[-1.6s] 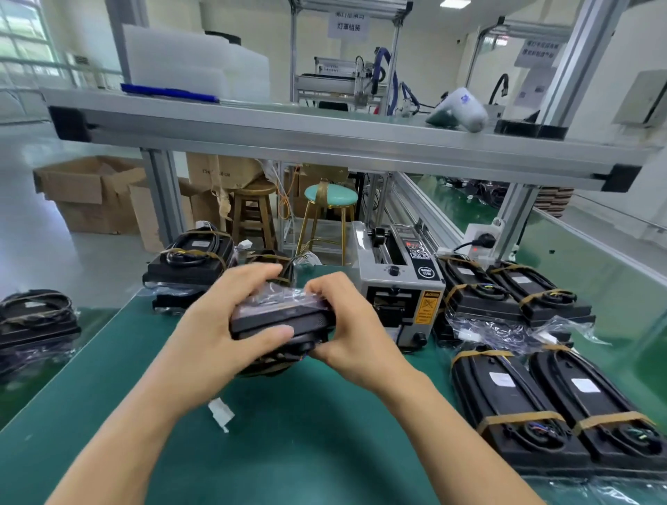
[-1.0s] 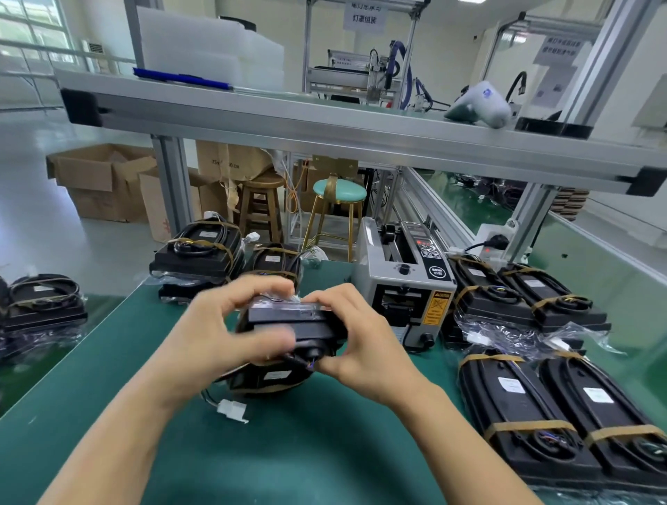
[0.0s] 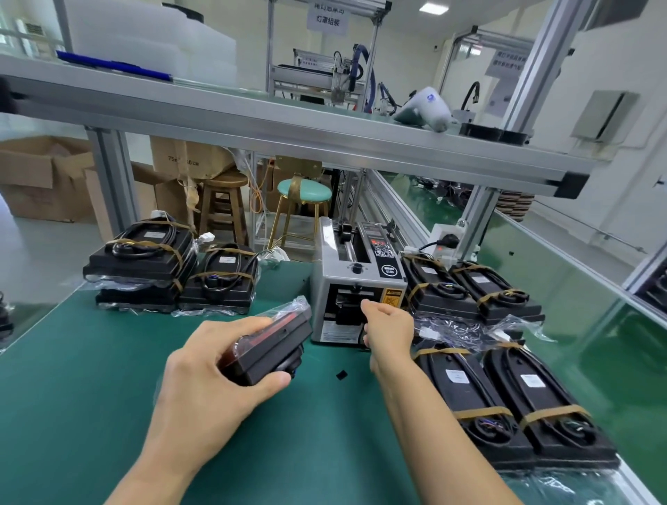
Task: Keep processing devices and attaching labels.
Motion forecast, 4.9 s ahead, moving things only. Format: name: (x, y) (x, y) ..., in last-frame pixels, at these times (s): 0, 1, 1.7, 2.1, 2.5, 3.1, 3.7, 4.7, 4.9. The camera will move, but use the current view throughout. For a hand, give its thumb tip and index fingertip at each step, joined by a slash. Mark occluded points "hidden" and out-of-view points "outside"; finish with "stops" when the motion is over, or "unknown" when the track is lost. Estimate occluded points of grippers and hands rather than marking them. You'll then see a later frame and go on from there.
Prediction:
black lamp unit with rubber bands: (267, 346) (257, 349) (255, 347) (253, 350) (234, 360) (241, 384) (242, 374) (256, 370) (257, 372)
left hand: (287, 385)/(275, 318) (285, 382)/(267, 315) (281, 381)/(264, 317) (275, 385)/(260, 322) (193, 377)/(205, 323) (189, 363)/(206, 349) (237, 429)/(219, 348) (248, 422)/(228, 367) (254, 422)/(235, 371)
right hand: (363, 302)/(360, 305) (285, 332)/(278, 339) (277, 333)/(275, 344) (252, 338)/(287, 299) (259, 407)/(262, 332) (269, 395)/(254, 345) (280, 375)/(251, 326) (356, 301)/(365, 310) (306, 314)/(304, 325)

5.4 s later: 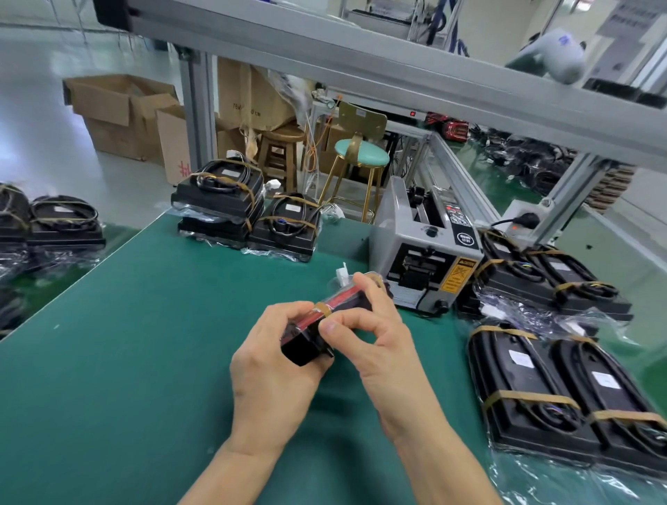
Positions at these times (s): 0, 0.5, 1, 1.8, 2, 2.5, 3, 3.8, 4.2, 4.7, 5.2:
black lamp unit with rubber bands: (325, 321) (324, 319) (325, 318) (327, 320) (317, 323) (330, 334) (328, 333) (322, 332) (330, 319) stops
left hand: (333, 350)/(317, 311) (334, 349)/(316, 312) (333, 349)/(319, 315) (326, 359)/(317, 316) (294, 375)/(287, 312) (354, 306)/(356, 266) (352, 293)/(348, 295) (333, 275)/(345, 280) (354, 331)/(353, 285) (357, 322)/(353, 287) (352, 324)/(347, 289)
right hand: (315, 326)/(316, 333) (311, 325)/(310, 329) (312, 327)/(311, 333) (312, 325)/(349, 279) (350, 309)/(377, 268) (355, 333)/(357, 299) (356, 323)/(355, 291) (366, 302)/(352, 299) (388, 287)/(379, 294) (426, 263)/(429, 265) (390, 273)/(388, 279)

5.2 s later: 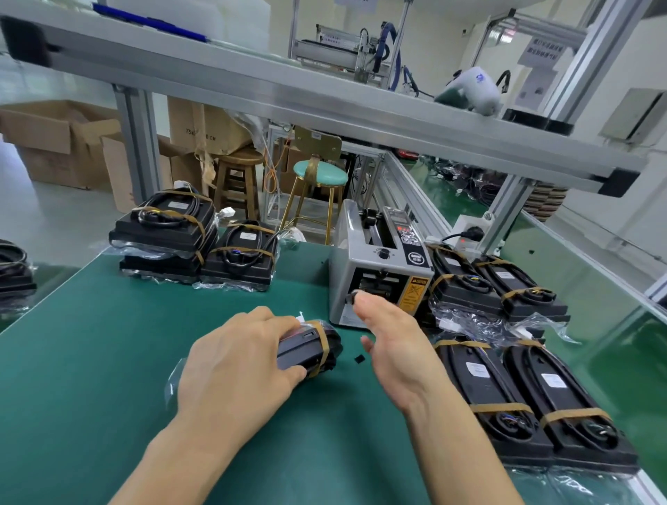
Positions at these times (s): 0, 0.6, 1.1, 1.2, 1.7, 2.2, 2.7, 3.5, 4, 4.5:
black lamp unit with rubber bands: (287, 356) (282, 361) (283, 361) (282, 361) (284, 360) (289, 360) (307, 349) (311, 362) (262, 288) (302, 236)
left hand: (308, 358)/(301, 322) (305, 361)/(297, 326) (306, 360)/(296, 328) (307, 360)/(297, 326) (307, 359)/(298, 330) (309, 359)/(303, 328) (268, 383)/(259, 292) (264, 379)/(270, 304) (209, 317)/(233, 305) (277, 229)/(267, 247)
right hand: (342, 302)/(340, 308) (316, 334)/(307, 340) (312, 335)/(307, 338) (309, 335)/(305, 341) (312, 338)/(310, 345) (296, 331)/(319, 309) (317, 404)/(369, 288) (323, 364)/(357, 286) (283, 271)/(298, 210) (348, 342)/(365, 281)

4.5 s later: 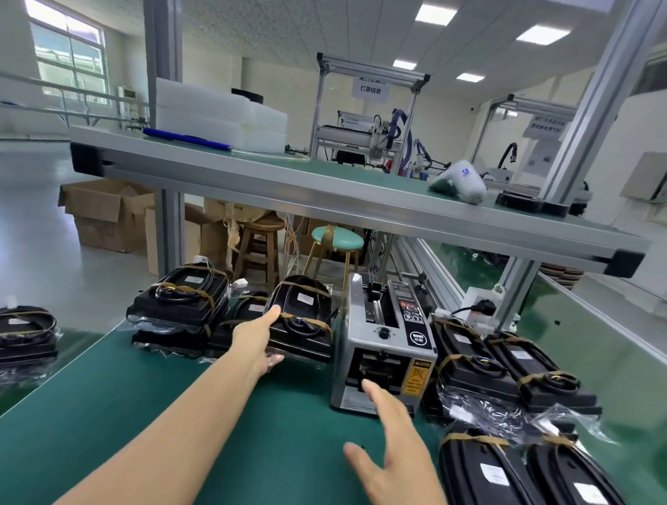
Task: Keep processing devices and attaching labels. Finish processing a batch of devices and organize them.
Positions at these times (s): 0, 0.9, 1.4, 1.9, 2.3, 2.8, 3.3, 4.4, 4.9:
black lamp unit with rubber bands: (300, 318) (304, 336) stops
black lamp unit with rubber bands: (490, 475) (490, 475) outside outside (398, 484) (334, 472) (329, 468) (309, 463) (306, 465)
left hand: (281, 305)/(273, 321) (287, 335)/(267, 326) (277, 351)/(256, 331) (410, 471)/(386, 426) (384, 401)/(381, 379) (318, 394)/(327, 394) (358, 469)/(360, 370) (337, 467)/(333, 388) (319, 490)/(324, 408)
right hand: (342, 436)/(360, 367) (465, 481)/(478, 432) (444, 485)/(508, 434) outside/(477, 417) outside/(417, 391) outside/(354, 384) outside/(348, 376) (351, 419)/(354, 388) (341, 426)/(340, 414)

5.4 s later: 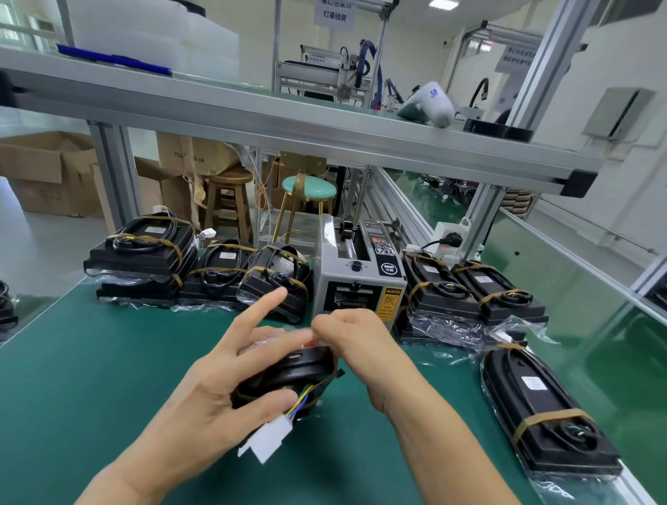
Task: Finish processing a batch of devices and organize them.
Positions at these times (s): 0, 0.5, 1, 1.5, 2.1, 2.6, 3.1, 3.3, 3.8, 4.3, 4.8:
black lamp unit with rubber bands: (287, 377) (277, 368) (265, 354) (257, 350) (259, 356) (262, 360) (262, 363) (255, 362) (271, 362) (260, 387) (247, 400)
left hand: (296, 398)/(308, 326) (293, 413)/(295, 336) (271, 382)/(274, 319) (274, 376)/(269, 312) (279, 374)/(271, 314) (276, 378)/(275, 316) (280, 377)/(280, 323) (278, 383)/(272, 322) (226, 408)/(228, 322) (251, 376)/(255, 361) (232, 356)/(237, 354)
right hand: (312, 330)/(326, 342) (333, 328)/(333, 349) (363, 301)/(355, 305) (351, 297)/(355, 305) (292, 340)/(285, 352) (289, 346)/(286, 359) (292, 342)/(312, 317) (262, 351)/(301, 310) (294, 394)/(300, 323) (285, 405)/(278, 352) (251, 352)/(260, 357)

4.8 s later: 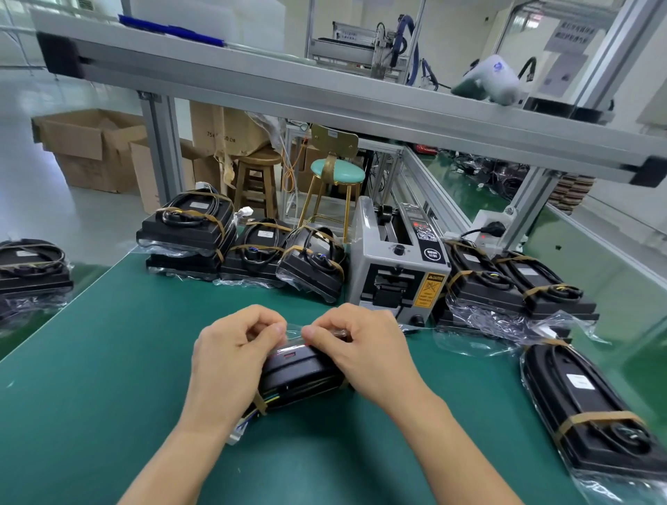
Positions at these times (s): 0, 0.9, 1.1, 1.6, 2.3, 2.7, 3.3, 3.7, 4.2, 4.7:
black lamp unit with rubber bands: (295, 372) (315, 349) (317, 351) (319, 351) (312, 359) (312, 359) (317, 359) (296, 369) (283, 369) (285, 365)
left hand: (280, 329)/(287, 328) (291, 401)/(299, 330) (293, 402)/(301, 332) (298, 405)/(301, 338) (310, 405)/(301, 335) (311, 405)/(301, 335) (305, 399)/(301, 334) (278, 423)/(275, 339) (329, 415)/(345, 324) (315, 384)/(338, 315)
right hand: (300, 327)/(306, 332) (406, 293)/(399, 297) (399, 281)/(400, 285) (418, 279)/(416, 279) (305, 360)/(304, 367) (305, 359)/(308, 383) (298, 360)/(339, 313) (365, 348)/(389, 294) (346, 315)/(355, 336) (379, 308)/(376, 307)

